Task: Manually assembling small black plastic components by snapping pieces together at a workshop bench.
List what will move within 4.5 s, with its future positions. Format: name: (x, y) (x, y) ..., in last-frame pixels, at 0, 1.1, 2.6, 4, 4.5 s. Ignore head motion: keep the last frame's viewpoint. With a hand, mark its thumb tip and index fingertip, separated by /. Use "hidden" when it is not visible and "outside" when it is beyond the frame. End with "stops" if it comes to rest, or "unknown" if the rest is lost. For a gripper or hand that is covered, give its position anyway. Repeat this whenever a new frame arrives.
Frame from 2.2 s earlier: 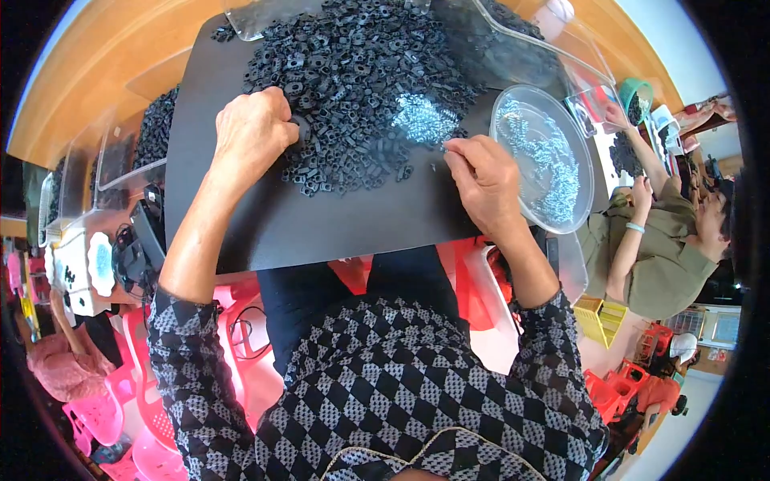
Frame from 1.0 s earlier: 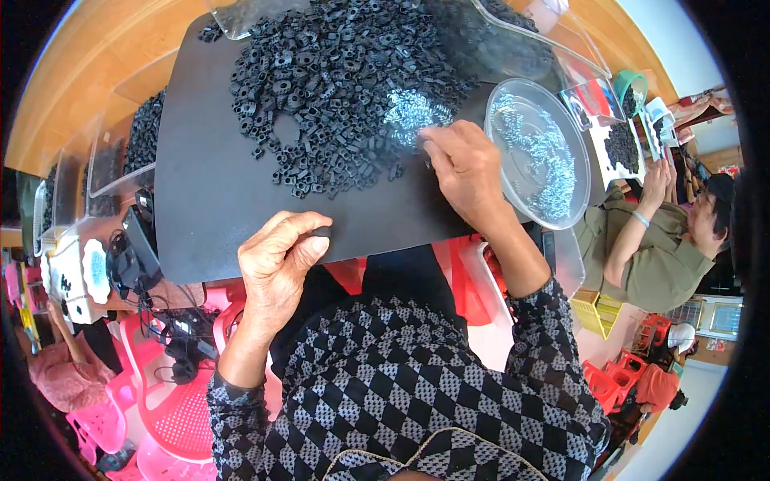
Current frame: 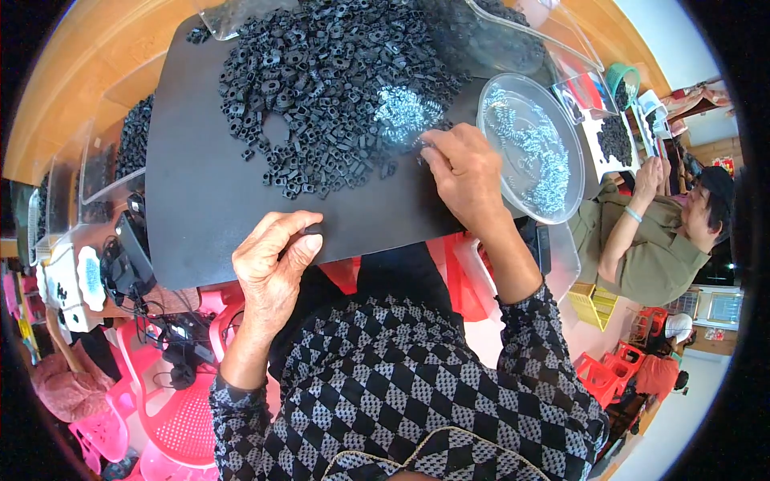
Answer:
black plastic cord-lock housing: (313, 228) (313, 226) (337, 217) (335, 224) (331, 209)
small metal spring: hidden hidden (346, 214) (337, 222) (333, 205)
left hand: (323, 238)/(314, 216) (320, 234)/(313, 216) (328, 219)/(329, 203) (335, 231)/(334, 217) (334, 215)/(332, 196)
right hand: (427, 155)/(428, 140) (415, 152)/(419, 148) (362, 214)/(359, 204) (406, 167)/(411, 155) (351, 222)/(352, 204)

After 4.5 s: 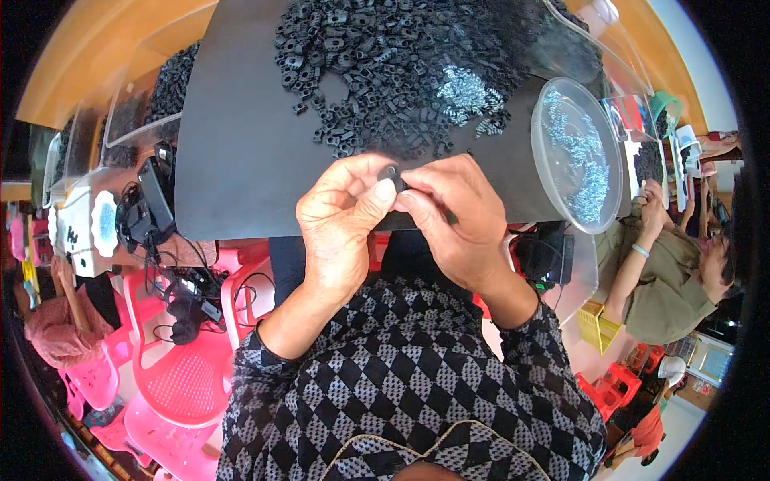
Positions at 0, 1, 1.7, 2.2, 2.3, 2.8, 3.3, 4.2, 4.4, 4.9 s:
black plastic cord-lock housing: (389, 176) (394, 191) (398, 200) (399, 210) (399, 211) (401, 217) (398, 224) (398, 218) (399, 211) (394, 203)
small metal spring: (391, 172) (397, 190) hidden hidden hidden hidden hidden hidden hidden hidden
small black plastic plunger: (403, 185) (416, 188) (412, 194) (413, 204) (414, 204) (416, 212) (412, 220) (407, 216) (408, 210) (401, 201)
left hand: (391, 182)/(390, 162) (393, 200)/(393, 177) (402, 211)/(403, 193) (405, 217)/(403, 206) (407, 218)/(406, 207) (409, 220)/(407, 211) (403, 224)/(402, 216) (406, 224)/(397, 209) (407, 219)/(393, 198) (398, 208)/(385, 190)
right hand: (405, 193)/(411, 174) (431, 193)/(423, 177) (422, 199)/(420, 190) (425, 212)/(423, 200) (426, 211)/(422, 201) (422, 215)/(427, 205) (417, 225)/(427, 216) (417, 209)/(414, 208) (416, 202)/(399, 204) (412, 186)/(388, 215)

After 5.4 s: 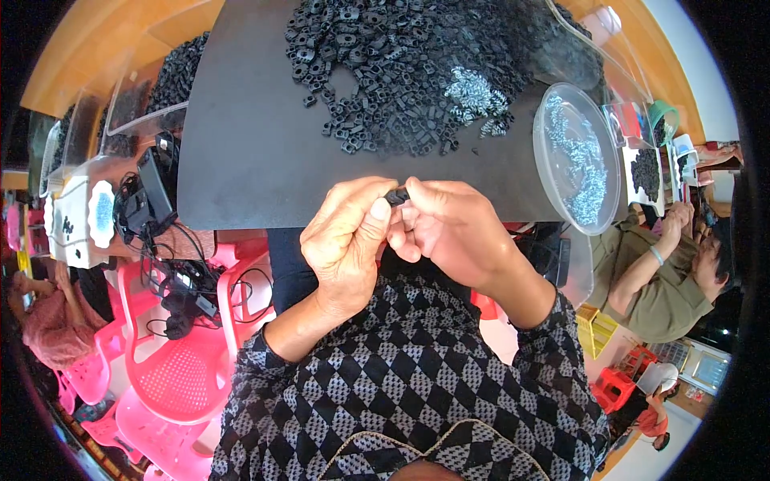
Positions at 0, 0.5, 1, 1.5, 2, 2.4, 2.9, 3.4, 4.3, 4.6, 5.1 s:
black plastic cord-lock housing: (396, 196) (421, 192) hidden hidden hidden hidden hidden hidden hidden hidden hidden
black plastic cord-lock housing: hidden hidden hidden hidden hidden (316, 136) (355, 178) (359, 182) (373, 177) (375, 181) (364, 176)
small metal spring: hidden hidden hidden hidden hidden hidden hidden hidden (474, 137) (468, 166) (448, 205)
left hand: (390, 202)/(389, 185) (396, 197)/(393, 173) (287, 108)/(291, 88) (337, 49)/(335, 27) (314, 41)/(335, 28) (315, 137)/(309, 117) (360, 182)/(355, 163) (364, 190)/(356, 171) (378, 184)/(372, 158) (379, 186)/(372, 163) (363, 178)/(359, 158)
right hand: (421, 173)/(395, 212) (440, 174)/(411, 203) (610, 40)/(604, 38) (607, 24)/(616, 24) (507, 124)/(509, 116) (476, 133)/(487, 132) (481, 126)/(492, 128) (500, 132)/(503, 127) (482, 139)/(486, 136) (478, 171)/(479, 166) (458, 206)/(453, 204)

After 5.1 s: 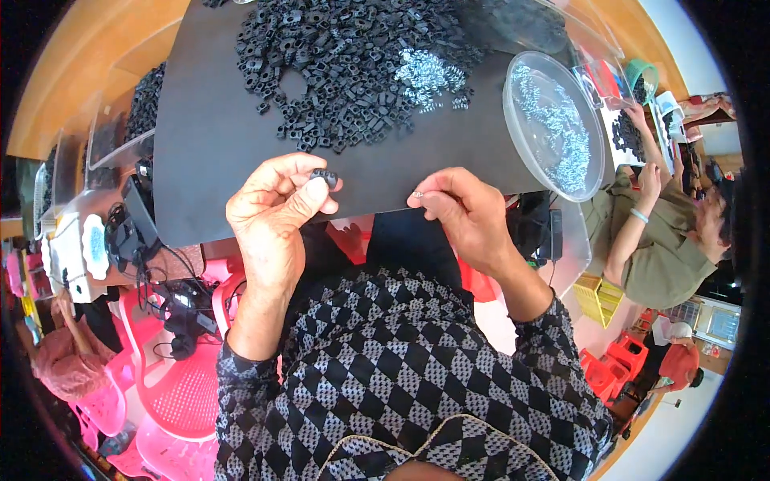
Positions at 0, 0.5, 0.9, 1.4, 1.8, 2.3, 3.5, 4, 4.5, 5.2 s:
black plastic cord-lock housing: (324, 178) (352, 185) (344, 180) (357, 190) (358, 197) (356, 201) (356, 189) (353, 182) (362, 192) (357, 187)
small metal spring: (417, 195) (376, 186) (374, 186) (371, 185) (365, 196) (363, 198) (357, 187) (353, 179) (361, 189) (356, 185)
small black plastic plunger: hidden hidden hidden hidden hidden hidden hidden (426, 196) (384, 199) (377, 195)
left hand: (322, 180)/(318, 161) (344, 184)/(346, 166) (346, 181)/(342, 156) (363, 200)/(355, 183) (365, 204)/(360, 187) (365, 206)/(357, 191) (364, 198)/(353, 185) (360, 190)/(352, 175) (369, 203)/(360, 184) (365, 196)/(355, 177)
right hand: (427, 195)/(423, 193) (393, 186)/(390, 172) (375, 207)/(368, 184) (382, 186)/(377, 161) (376, 207)/(373, 175) (378, 202)/(383, 190) (424, 140)/(432, 128) (431, 204)/(431, 188) (387, 208)/(389, 189) (378, 201)/(379, 184)

